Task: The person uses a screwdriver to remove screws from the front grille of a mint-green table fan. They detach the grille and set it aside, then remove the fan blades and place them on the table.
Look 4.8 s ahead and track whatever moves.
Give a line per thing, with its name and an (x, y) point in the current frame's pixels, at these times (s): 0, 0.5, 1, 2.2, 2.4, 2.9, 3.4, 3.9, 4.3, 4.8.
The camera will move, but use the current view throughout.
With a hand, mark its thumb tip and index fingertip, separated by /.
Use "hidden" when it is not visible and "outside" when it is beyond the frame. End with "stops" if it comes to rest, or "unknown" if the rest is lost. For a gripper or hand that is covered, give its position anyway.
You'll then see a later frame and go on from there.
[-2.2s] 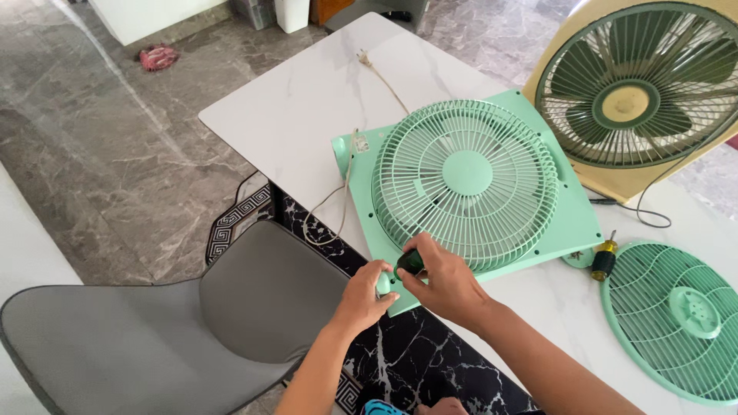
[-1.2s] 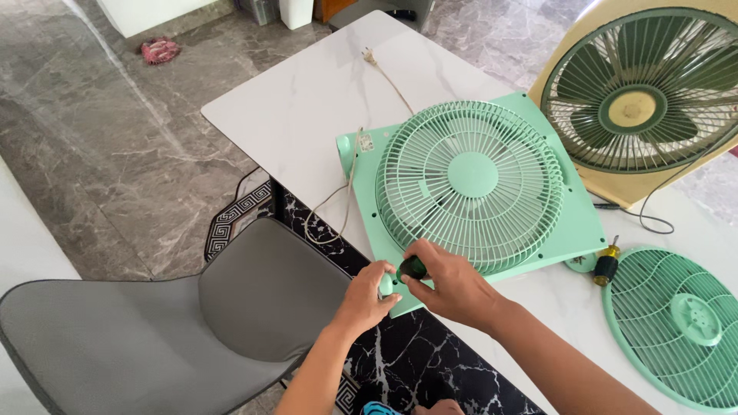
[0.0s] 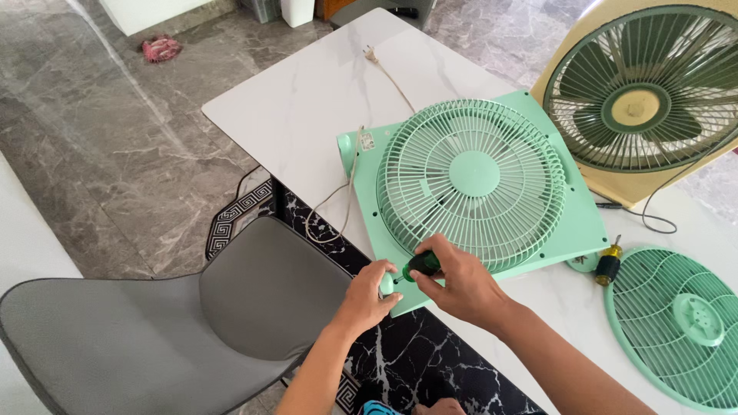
green and black screwdriver: (420, 265) (424, 265) (420, 264) (419, 269) (424, 269) (429, 273) (437, 276) (441, 275) (452, 271) (611, 271)
mint-green table fan: (473, 197) (473, 197) (473, 197) (473, 197) (473, 197) (473, 197) (473, 197) (468, 194) (466, 200) (488, 208)
left hand: (400, 297)/(394, 270) (399, 297)/(393, 270) (398, 296)/(389, 266) (398, 297)/(390, 271) (397, 296)/(390, 270) (395, 295)/(388, 270) (394, 294)/(390, 280) (388, 286)/(387, 276) (390, 283)/(387, 271) (424, 266)/(421, 261)
right hand: (414, 276)/(422, 253) (418, 275)/(426, 251) (413, 276)/(422, 251) (415, 277)/(424, 252) (420, 279)/(431, 254) (427, 285)/(440, 258) (435, 285)/(451, 262) (437, 282)/(455, 261) (450, 278)/(467, 258) (625, 274)/(649, 258)

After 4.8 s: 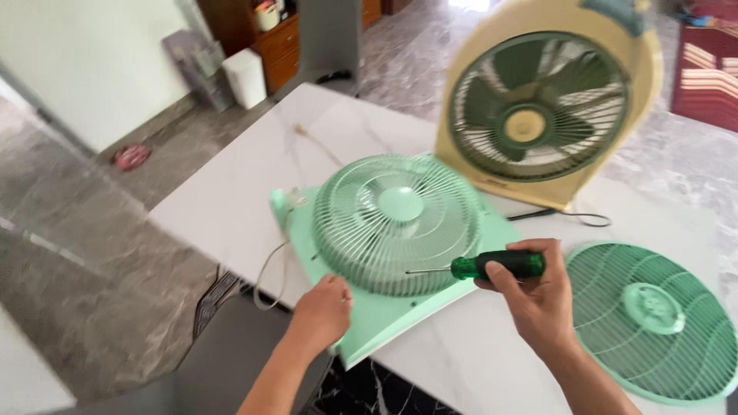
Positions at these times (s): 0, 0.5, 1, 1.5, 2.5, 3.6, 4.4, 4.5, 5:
green and black screwdriver: (484, 266) (635, 253) (637, 248) (554, 214) (298, 215) (294, 233) (289, 234) (289, 236) (286, 241)
mint-green table fan: (398, 235) (398, 235) (398, 235) (398, 235) (383, 231) (381, 224) (368, 220) stops
left hand: (347, 299)/(345, 296) (522, 263)/(525, 265) (525, 253)/(528, 258) (450, 235)/(453, 231) (316, 260)/(315, 255) (319, 270)/(321, 260) (314, 267)/(317, 257) (314, 272)/(309, 265) (305, 256)/(305, 240)
right hand: (493, 266)/(511, 248) (647, 249)/(667, 244) (643, 244)/(657, 239) (570, 207)/(579, 194) (292, 216)/(306, 200) (290, 242)/(295, 223) (281, 243)/(300, 229) (281, 244)/(300, 230) (286, 253)/(288, 240)

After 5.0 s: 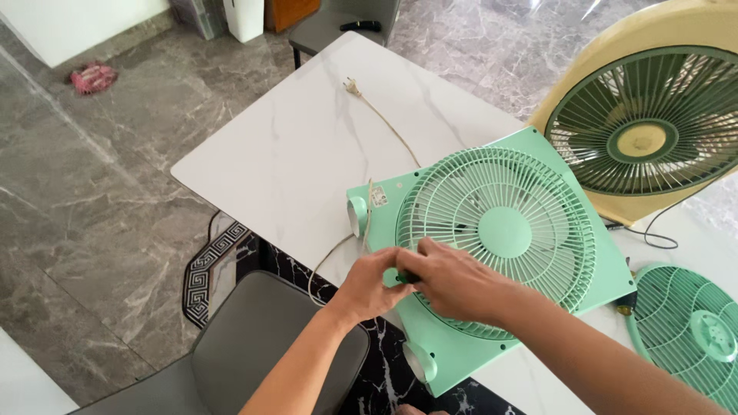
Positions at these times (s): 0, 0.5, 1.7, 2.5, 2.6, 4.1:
green and black screwdriver: (406, 274) hidden (391, 278) hidden hidden (400, 275)
left hand: (414, 288)/(409, 265) (416, 291)/(417, 260) (392, 290)/(398, 266) (394, 292)/(394, 260) (395, 292)/(395, 261) (399, 285)/(401, 275)
right hand: (409, 292)/(405, 272) (425, 289)/(411, 283) (409, 275)/(422, 248) (404, 279)/(414, 247) (408, 273)/(428, 255) (410, 267)/(432, 260)

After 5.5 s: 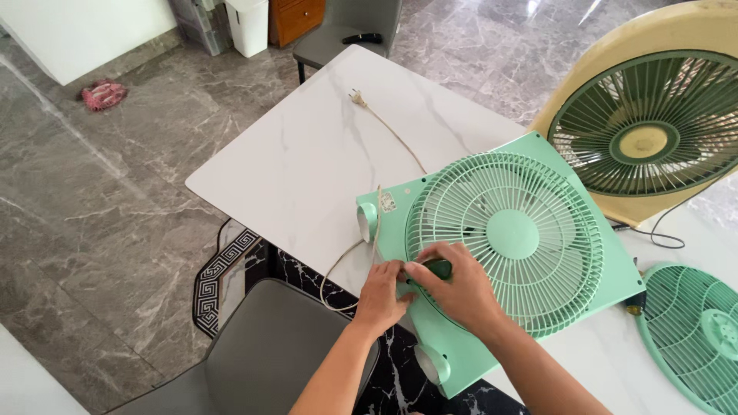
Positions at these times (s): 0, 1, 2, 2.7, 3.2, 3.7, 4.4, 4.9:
green and black screwdriver: (432, 270) (431, 262) (442, 251) (433, 263) (429, 269) (419, 268) (413, 274) (414, 271)
left hand: (412, 298)/(404, 273) (413, 299)/(405, 271) (412, 299)/(404, 270) (413, 300)/(404, 270) (413, 299)/(404, 270) (412, 297)/(406, 269) (418, 284)/(417, 270) (411, 281)/(416, 273)
right hand: (414, 271)/(424, 262) (419, 265)/(430, 247) (431, 254)/(443, 236) (422, 273)/(431, 252) (425, 285)/(428, 257) (419, 283)/(443, 267) (427, 275)/(428, 259) (422, 277)/(424, 260)

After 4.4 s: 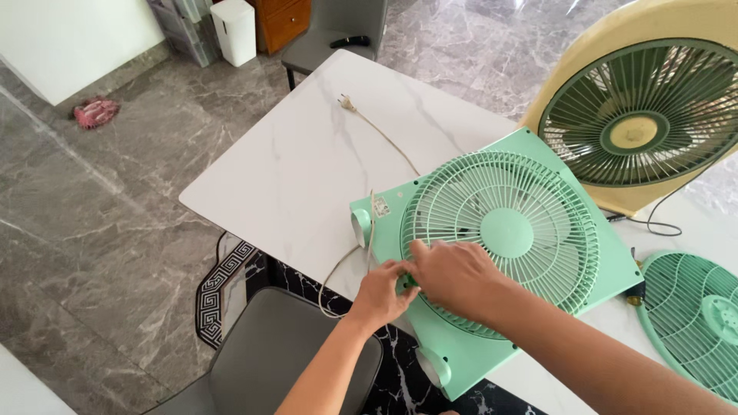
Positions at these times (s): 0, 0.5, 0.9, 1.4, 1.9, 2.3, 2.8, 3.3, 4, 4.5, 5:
green and black screwdriver: (407, 279) (407, 276) (411, 280) (407, 280) (413, 281) (415, 279) (427, 274) (436, 267) (436, 272) (452, 259) (463, 259)
left hand: (414, 288)/(413, 273) (408, 285)/(412, 276) (407, 284)/(412, 277) (408, 286)/(410, 283) (406, 288)/(407, 281) (407, 287)/(407, 281) (406, 295)/(402, 268) (410, 301)/(397, 266) (409, 300)/(396, 265) (412, 299)/(401, 267) (405, 294)/(407, 275)
right hand: (422, 279)/(421, 263) (416, 281)/(417, 264) (425, 283)/(429, 268) (427, 289)/(405, 283) (408, 292)/(399, 263) (428, 293)/(407, 268) (418, 283)/(423, 258) (414, 266)/(426, 266) (417, 270)/(427, 267) (438, 257)/(440, 251) (456, 248)/(459, 248)

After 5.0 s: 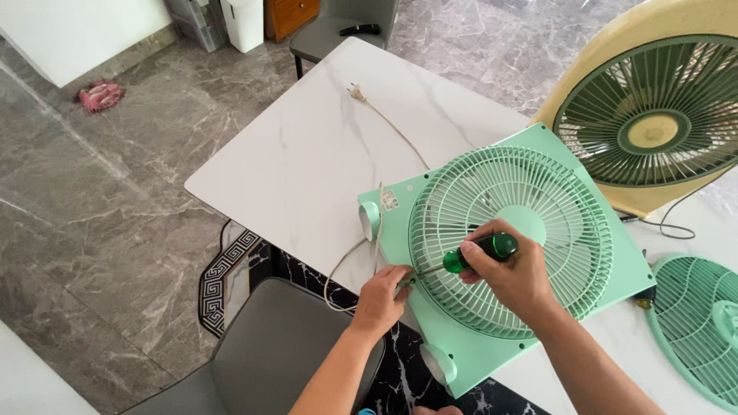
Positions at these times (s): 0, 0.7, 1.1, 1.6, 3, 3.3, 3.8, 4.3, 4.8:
green and black screwdriver: (473, 256) (527, 267) (682, 271) outside (654, 211) (628, 195) (624, 196) (631, 202) (644, 214)
mint-green table fan: (507, 248) (507, 248) (507, 248) (507, 248) (507, 248) (518, 252) (515, 244) (525, 251) (520, 247)
left hand: (410, 289)/(413, 270) (401, 286)/(400, 267) (498, 255)/(491, 236) (634, 277)/(644, 261) (408, 195)/(399, 176) (392, 212)/(380, 195) (394, 244)/(381, 235) (433, 304)/(412, 301) (480, 346)/(448, 336)
right hand: (466, 245)/(468, 244) (542, 253)/(536, 253) (721, 263)/(704, 262) outside (679, 192)/(668, 198) (649, 174)/(641, 184) (645, 171)/(638, 186) (651, 176)/(645, 191) (662, 187)/(655, 201)

